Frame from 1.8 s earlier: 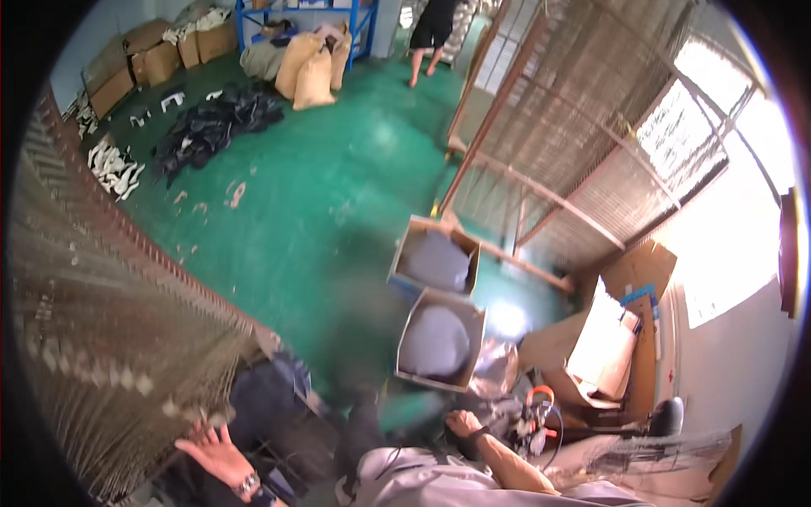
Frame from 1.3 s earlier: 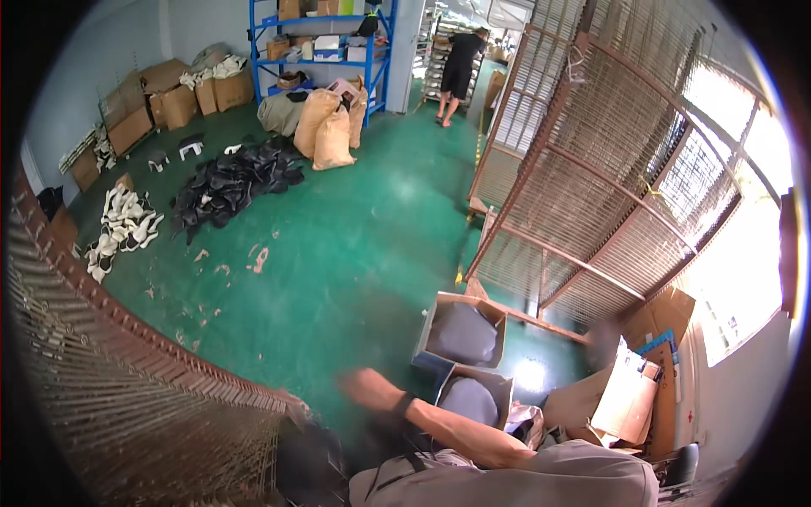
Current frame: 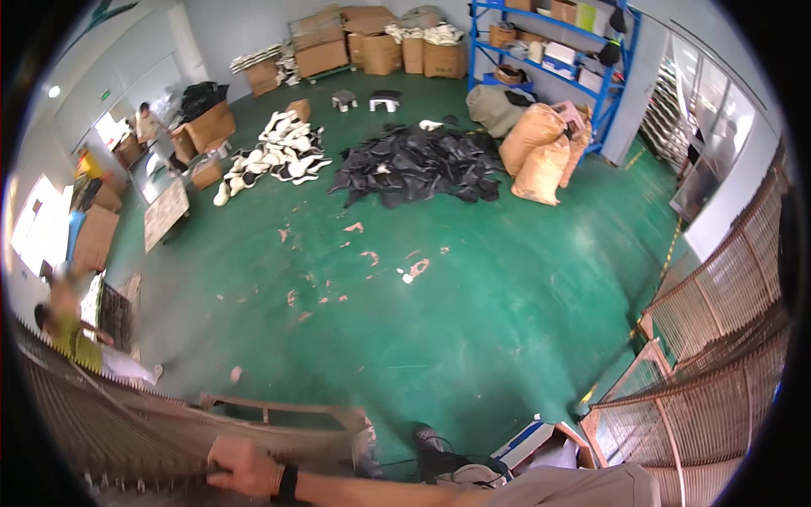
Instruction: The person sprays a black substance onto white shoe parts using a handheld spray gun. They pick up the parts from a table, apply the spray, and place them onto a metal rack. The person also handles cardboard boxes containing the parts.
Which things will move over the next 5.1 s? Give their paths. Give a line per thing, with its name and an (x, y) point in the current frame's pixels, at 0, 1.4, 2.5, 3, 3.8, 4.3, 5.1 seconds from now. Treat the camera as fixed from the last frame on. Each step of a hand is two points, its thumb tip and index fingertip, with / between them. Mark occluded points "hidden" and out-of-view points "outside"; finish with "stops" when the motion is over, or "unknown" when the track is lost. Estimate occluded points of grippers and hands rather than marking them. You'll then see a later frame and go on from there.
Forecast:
metal wire drying rack: (177, 450) (173, 409) (159, 486) (161, 498) hidden hidden hidden
right hand: (213, 475)/(218, 460) (195, 354)/(214, 317) (235, 436)/(267, 382) (183, 441)/(218, 394) outside outside outside

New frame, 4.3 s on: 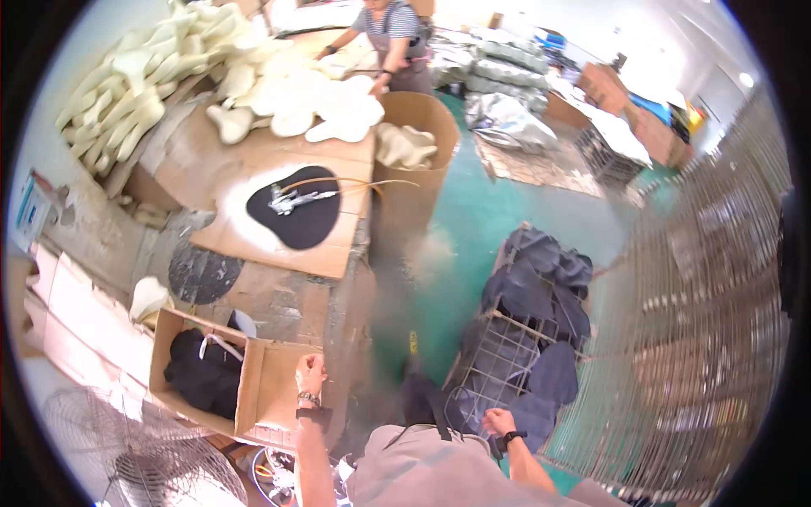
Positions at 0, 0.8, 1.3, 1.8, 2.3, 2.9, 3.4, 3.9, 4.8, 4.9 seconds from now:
metal spray gun: (295, 199) (295, 199) (295, 199) (279, 181) (360, 132) (417, 110) (406, 86) (406, 89) (402, 39) (400, 35)
orange hose: (374, 183) (374, 183) (375, 192) (375, 201) (369, 181) (405, 178) (391, 162) (385, 159) (397, 125) (395, 125)
left hand: (320, 356)/(319, 357) (300, 356)/(318, 369) (357, 364)/(361, 363) (498, 259)/(501, 264) (442, 351)/(448, 351) (433, 336)/(432, 338) (427, 328)/(428, 332) (427, 324)/(428, 328) (391, 220)/(375, 225) (396, 189)/(370, 190)
right hand: (487, 414)/(484, 413) (473, 266)/(478, 270) (321, 200)/(309, 193) (289, 186)/(287, 184) (370, 138)/(368, 139) (430, 122)/(407, 116) (420, 104)/(399, 94) (420, 106)/(398, 96) (420, 53)/(398, 44) (415, 50)/(393, 42)

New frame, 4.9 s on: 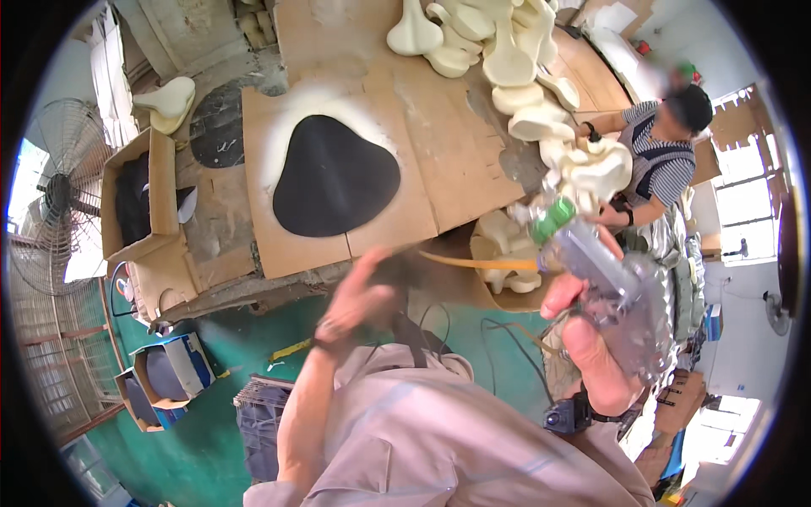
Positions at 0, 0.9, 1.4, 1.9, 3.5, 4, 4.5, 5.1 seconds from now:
metal spray gun: (606, 276) hidden (736, 414) (709, 435) (457, 311) (481, 271) (480, 273) (498, 308)
orange hose: (479, 262) (661, 265) (625, 325) (539, 362) (382, 298) (407, 275) (411, 276) (430, 269)
left hand: (382, 305)/(375, 265) (498, 331)/(515, 289) (511, 340)/(507, 325) (430, 320)/(425, 296) (297, 365)/(300, 364) (302, 366)/(302, 367) (302, 360)/(302, 358) (304, 361)/(304, 360)

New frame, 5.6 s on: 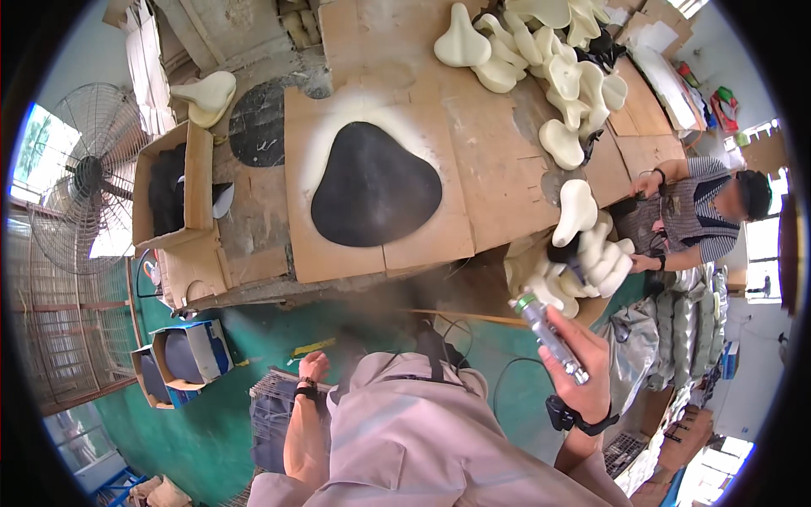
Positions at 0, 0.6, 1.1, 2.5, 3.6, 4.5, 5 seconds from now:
metal spray gun: (550, 336) (557, 350) (540, 346) (468, 313) (318, 373) (359, 354) (529, 315)
black saddle cover: (374, 189) (374, 189) (379, 186) (256, 349) (338, 442) (334, 431) hidden
orange hose: (469, 316) (496, 325) hidden (412, 334) (318, 379) (351, 360) (456, 320)
left hand: (322, 353)/(321, 350) (335, 236)/(327, 232) (330, 230)/(321, 228) (271, 367)/(271, 360) (361, 422)/(362, 417) (353, 405)/(357, 401) (340, 388)/(343, 396)
right hand: (549, 358)/(550, 310) (544, 365)/(553, 327) (534, 362)/(543, 321) (469, 334)/(454, 299) (328, 381)/(313, 368) (364, 365)/(351, 343) (518, 335)/(524, 296)

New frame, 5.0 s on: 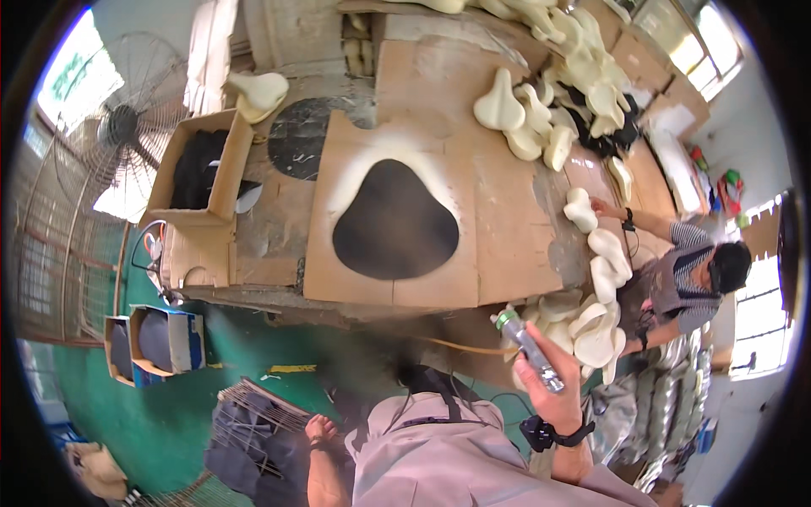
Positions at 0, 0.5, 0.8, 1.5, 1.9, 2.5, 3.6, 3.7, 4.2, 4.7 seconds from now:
metal spray gun: (530, 349) (532, 341) (522, 374) (505, 332) (527, 341) (524, 380) (550, 388) (556, 386) (551, 368) (542, 359)
black saddle cover: (394, 226) (394, 226) (394, 226) (394, 226) (394, 226) (394, 226) (394, 226) (394, 226) (394, 222) (396, 207)
orange hose: (463, 347) (482, 335) (466, 338) (459, 329) (485, 343) (460, 346) (497, 357) (507, 357) (496, 357) (484, 357)
left hand: (316, 412)/(317, 420) (307, 381)/(304, 377) (295, 396)/(303, 392) (305, 387)/(303, 384) (304, 395)/(306, 392) (308, 380)/(307, 377) (343, 265)/(335, 259) (346, 263)/(338, 255) (348, 246)/(346, 248) (344, 201)/(342, 199)
right hand: (517, 367)/(527, 331) (526, 359)/(536, 320) (519, 387)/(523, 351) (501, 349)/(511, 305) (522, 355)/(532, 316) (529, 392)/(528, 350) (544, 398)/(553, 365) (550, 399)/(561, 366) (544, 380)/(557, 348) (537, 372)/(538, 355)

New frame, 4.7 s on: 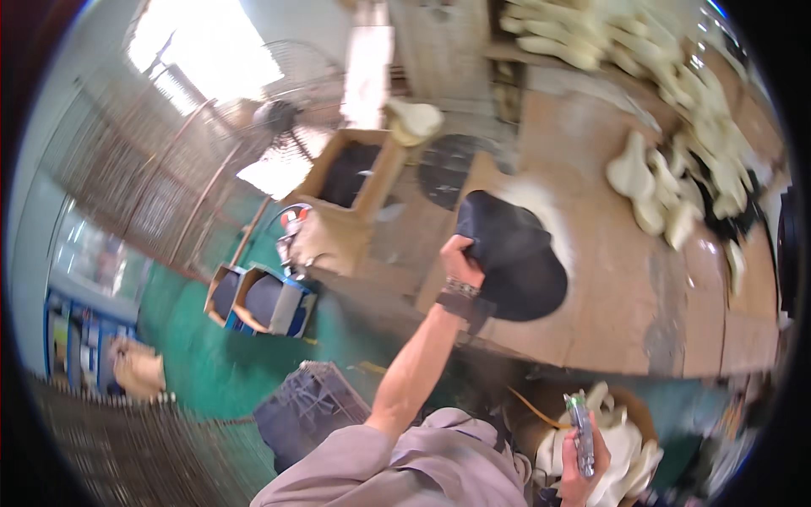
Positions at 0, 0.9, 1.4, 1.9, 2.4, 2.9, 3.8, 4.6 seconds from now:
metal spray gun: (582, 431) (407, 392) (343, 385) (335, 385) (338, 385) (356, 390) (457, 414) (565, 424)
black saddle cover: (512, 256) (301, 397) (284, 389) (316, 404) (316, 404) (316, 404) (316, 404) hidden
orange hose: (535, 409) (390, 398) hidden hidden hidden hidden hidden hidden
left hand: (468, 240)/(467, 237) (290, 402)/(293, 405) (283, 414)/(285, 409) (321, 425)/(320, 432) (228, 470)/(217, 470) (226, 476)/(215, 478) (376, 430)/(375, 433) (380, 382)/(381, 379)
right hand: (572, 440)/(581, 426) (408, 404)/(402, 383) (343, 394)/(343, 376) (337, 392)/(332, 376) (344, 394)/(331, 379) (362, 395)/(343, 381) (455, 428)/(459, 399) (554, 438)/(577, 406)

